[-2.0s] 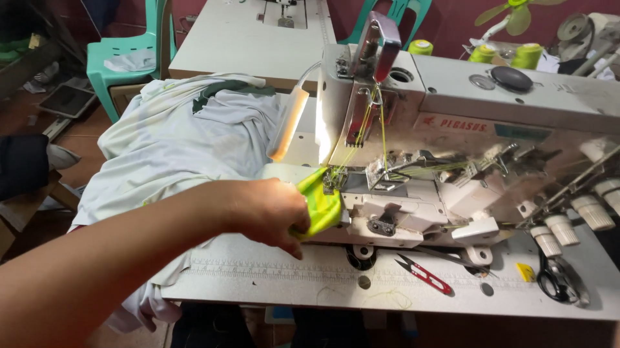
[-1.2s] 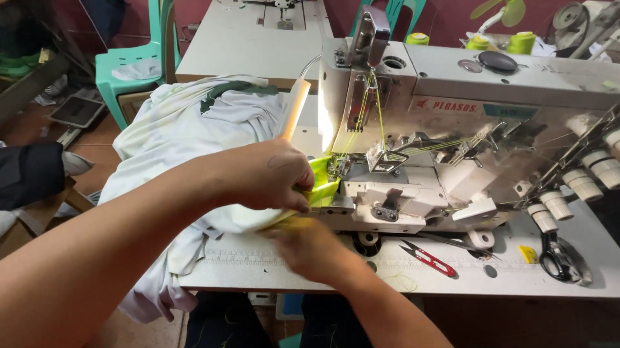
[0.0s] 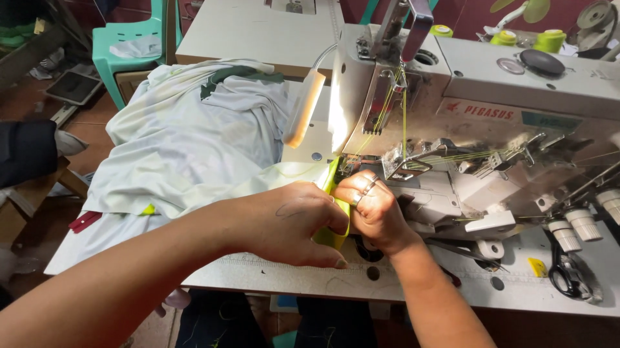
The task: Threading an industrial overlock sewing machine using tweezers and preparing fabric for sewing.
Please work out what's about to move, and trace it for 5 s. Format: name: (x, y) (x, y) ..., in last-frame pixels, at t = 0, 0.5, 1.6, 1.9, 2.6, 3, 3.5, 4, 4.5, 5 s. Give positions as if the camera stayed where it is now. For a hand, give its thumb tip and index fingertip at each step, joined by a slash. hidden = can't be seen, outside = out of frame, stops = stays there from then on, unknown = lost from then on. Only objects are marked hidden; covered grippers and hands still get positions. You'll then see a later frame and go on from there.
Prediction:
white shirt with neon green trim: (203, 164) (209, 165) (207, 161) (209, 158) (209, 158) (205, 162) (211, 213) (200, 143) (203, 160) (207, 163)
left hand: (339, 259)/(333, 246) (330, 247)/(317, 221) (326, 222)/(334, 188) (323, 204)/(328, 182) (325, 209)/(327, 184) (324, 202)/(326, 184) (304, 205)/(282, 199) (301, 228)/(298, 223) (328, 248)/(310, 237) (327, 236)/(337, 199)
right hand: (340, 193)/(331, 199) (359, 239)/(348, 233) (357, 228)/(346, 214) (345, 225)/(343, 219) (337, 217)/(332, 214) (336, 217)/(331, 214) (330, 228)/(339, 225) (331, 223)/(338, 219) (328, 246)/(327, 241) (336, 240)/(328, 231)

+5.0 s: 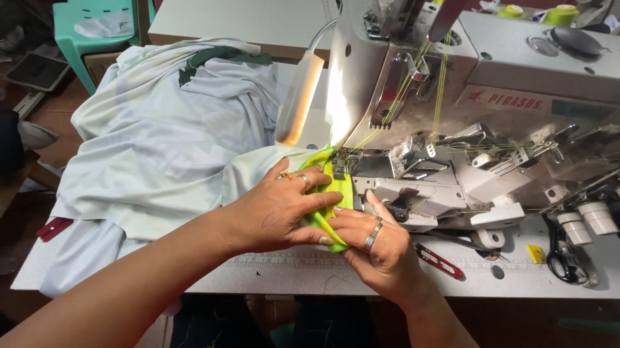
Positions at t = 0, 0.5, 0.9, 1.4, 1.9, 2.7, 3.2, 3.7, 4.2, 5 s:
white shirt with neon green trim: (189, 164) (184, 164) (188, 169) (185, 165) (187, 166) (179, 160) (164, 147) (169, 130) (183, 161) (188, 157)
left hand: (329, 242)/(337, 198) (329, 218)/(326, 182) (341, 270)/(313, 262) (330, 251)/(336, 196) (329, 256)/(346, 196) (328, 217)/(322, 177) (323, 239)/(318, 209) (300, 235)/(294, 213) (326, 267)/(313, 253) (326, 215)/(323, 171)
right hand: (338, 245)/(330, 236) (331, 226)/(329, 221) (351, 242)/(332, 237) (338, 251)/(328, 240) (334, 254)/(327, 245) (333, 227)/(330, 220) (331, 219)/(329, 214) (347, 204)/(329, 200) (334, 262)/(326, 252) (337, 222)/(331, 213)

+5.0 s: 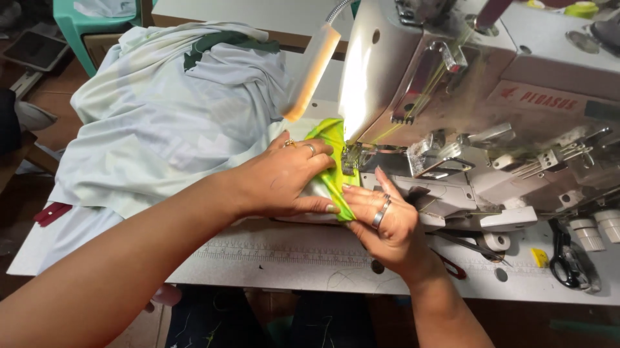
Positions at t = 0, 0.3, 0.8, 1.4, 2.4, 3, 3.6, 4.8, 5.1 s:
white shirt with neon green trim: (194, 145) (185, 141) (183, 156) (192, 152) (193, 159) (191, 155) (182, 162) (184, 164) (192, 162)
left hand: (334, 212)/(331, 166) (317, 180)/(316, 165) (332, 262)/(324, 244) (334, 238)/(344, 196) (343, 282)/(314, 257) (334, 244)/(324, 204) (337, 268)/(320, 257) (350, 269)/(334, 263) (326, 253)/(314, 213)
right hand: (345, 220)/(340, 209) (343, 210)/(341, 206) (342, 256)/(331, 243) (344, 242)/(337, 230) (350, 249)/(335, 238) (348, 248)/(337, 236) (366, 223)/(335, 217) (353, 242)/(337, 232) (349, 263)/(343, 253)

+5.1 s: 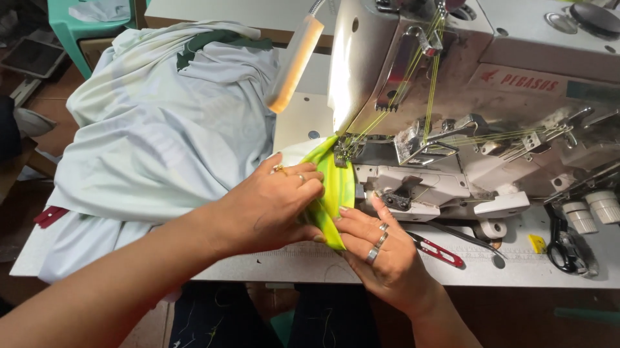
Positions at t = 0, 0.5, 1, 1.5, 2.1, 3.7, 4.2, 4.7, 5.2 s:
white shirt with neon green trim: (184, 155) (181, 154) (184, 153) (187, 151) (188, 146) (172, 141) (166, 137) (154, 161) (167, 145)
left hand: (321, 241)/(307, 201) (330, 206)/(313, 176) (355, 246)/(331, 220) (320, 204)/(321, 171) (328, 195)/(344, 179) (328, 203)/(334, 171) (333, 203)/(338, 174) (320, 179)/(328, 163) (307, 127)/(322, 124)
right hand: (343, 248)/(336, 239) (350, 215)/(344, 205) (362, 231)/(354, 228) (367, 229)/(363, 228) (362, 214)/(354, 205) (449, 258)/(445, 231) unknown

